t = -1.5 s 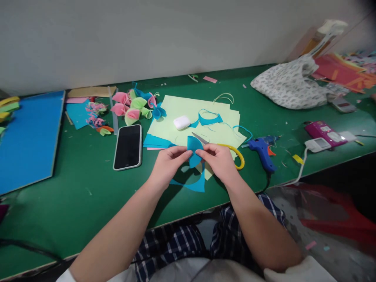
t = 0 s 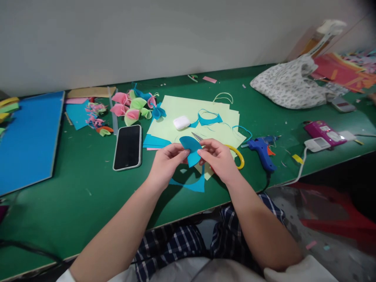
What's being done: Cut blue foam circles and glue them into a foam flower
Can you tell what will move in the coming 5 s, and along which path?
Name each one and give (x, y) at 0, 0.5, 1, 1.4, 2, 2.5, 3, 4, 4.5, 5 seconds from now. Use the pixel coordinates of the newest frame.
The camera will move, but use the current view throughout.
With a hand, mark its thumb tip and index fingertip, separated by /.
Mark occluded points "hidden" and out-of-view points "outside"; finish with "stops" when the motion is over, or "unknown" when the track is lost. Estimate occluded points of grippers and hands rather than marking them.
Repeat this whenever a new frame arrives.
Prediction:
small blue foam cutout: (191, 150) (192, 150) (194, 152) (198, 157) (194, 155) (190, 150) (192, 153) stops
small blue foam cutout: (191, 150) (192, 150) (194, 152) (198, 157) (194, 155) (190, 150) (192, 153) stops
left hand: (192, 151)/(188, 151) (192, 151)/(189, 150) (191, 154)/(190, 152) (193, 156)/(192, 152) (196, 156)/(196, 148) (191, 155)/(186, 140) (192, 155)/(192, 151) stops
right hand: (198, 151)/(198, 146) (197, 150)/(198, 147) (200, 153)/(201, 149) (202, 151)/(203, 150) (205, 154)/(199, 156) (195, 154)/(194, 148) (196, 154)/(195, 151) stops

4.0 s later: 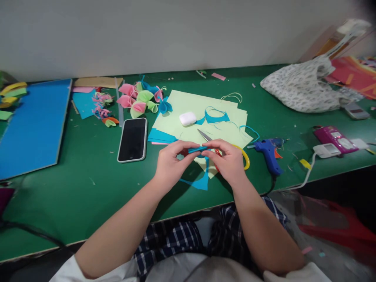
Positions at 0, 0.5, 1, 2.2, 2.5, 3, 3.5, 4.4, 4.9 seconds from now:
left hand: (200, 152)/(199, 148) (201, 153)/(199, 149) (201, 153)/(201, 148) (202, 155)/(198, 151) (200, 150)/(197, 153) (200, 148)/(196, 150) (201, 151)/(199, 152) (194, 141)/(197, 147) (197, 147)/(192, 136)
right hand: (202, 150)/(202, 147) (204, 150)/(202, 151) (202, 150)/(201, 149) (204, 148)/(202, 146) (201, 151)/(199, 147) (203, 149)/(203, 144) (203, 149)/(200, 147) (203, 149)/(201, 144) (198, 153)/(202, 136)

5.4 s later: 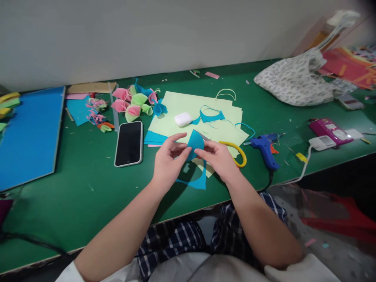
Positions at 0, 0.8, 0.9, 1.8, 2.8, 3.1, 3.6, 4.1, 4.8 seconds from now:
small blue foam cutout: (194, 144) (195, 149) (196, 149) (196, 155) (192, 149) (192, 149) (193, 151) stops
small blue foam cutout: (194, 144) (195, 149) (196, 149) (196, 155) (192, 149) (192, 149) (193, 151) stops
left hand: (192, 148)/(186, 135) (194, 152)/(192, 150) (194, 152)/(192, 151) (190, 144)/(192, 147) (195, 151)/(195, 144) (195, 151)/(195, 147) (195, 152)/(196, 148) (194, 151)/(195, 148) (196, 150)/(192, 144)
right hand: (194, 151)/(194, 147) (196, 152)/(197, 147) (195, 153)/(196, 149) (203, 153)/(201, 150) (198, 150)/(199, 146) (197, 150)/(198, 145) (198, 149)/(197, 148) (198, 151)/(197, 148) (197, 150)/(197, 142)

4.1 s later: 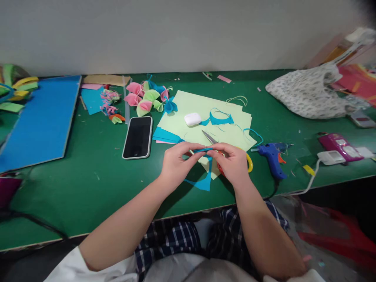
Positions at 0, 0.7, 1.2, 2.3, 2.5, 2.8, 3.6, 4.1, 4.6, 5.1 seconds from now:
left hand: (204, 151)/(205, 149) (205, 150)/(201, 145) (206, 152)/(204, 149) (202, 152)/(200, 135) (202, 153)/(204, 137) (203, 153)/(204, 137) (203, 153)/(203, 140) (202, 149)/(199, 137) (200, 145)/(195, 135) (195, 139)/(200, 138)
right hand: (207, 152)/(206, 149) (206, 151)/(206, 142) (208, 147)/(206, 143) (205, 153)/(203, 142) (205, 151)/(205, 150) (207, 150)/(205, 148) (207, 149)/(206, 150) (206, 150)/(205, 152) (203, 156)/(203, 140) (207, 151)/(203, 141)

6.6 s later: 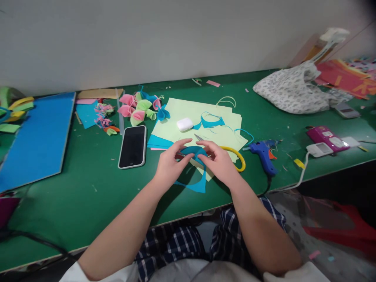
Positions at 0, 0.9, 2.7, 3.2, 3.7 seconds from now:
small blue foam cutout: (183, 153) (172, 150) (180, 157) (186, 159) (186, 160)
small blue foam cutout: (196, 153) (194, 161) (199, 157) stops
blue hot glue gun: (263, 153) (263, 153) (242, 180) (241, 185) (240, 188)
left hand: (193, 153)/(191, 140) (179, 151)/(179, 149) (174, 161)/(178, 162) (179, 166)/(183, 167) (179, 166)/(182, 167)
right hand: (200, 156)/(196, 143) (197, 158)/(193, 148) (259, 208)/(226, 189) unknown

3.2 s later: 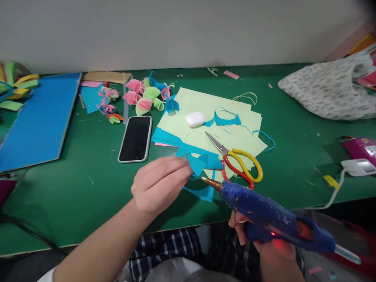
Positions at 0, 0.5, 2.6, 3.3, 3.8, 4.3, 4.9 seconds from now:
blue hot glue gun: (273, 215) (267, 216) (270, 209) (270, 210) hidden hidden (265, 204)
left hand: (187, 173)/(193, 176) (187, 172)/(192, 175) (187, 169)/(196, 171) (188, 170)/(196, 172) (187, 171)/(199, 167) (184, 169)/(200, 166) (179, 168)/(194, 164)

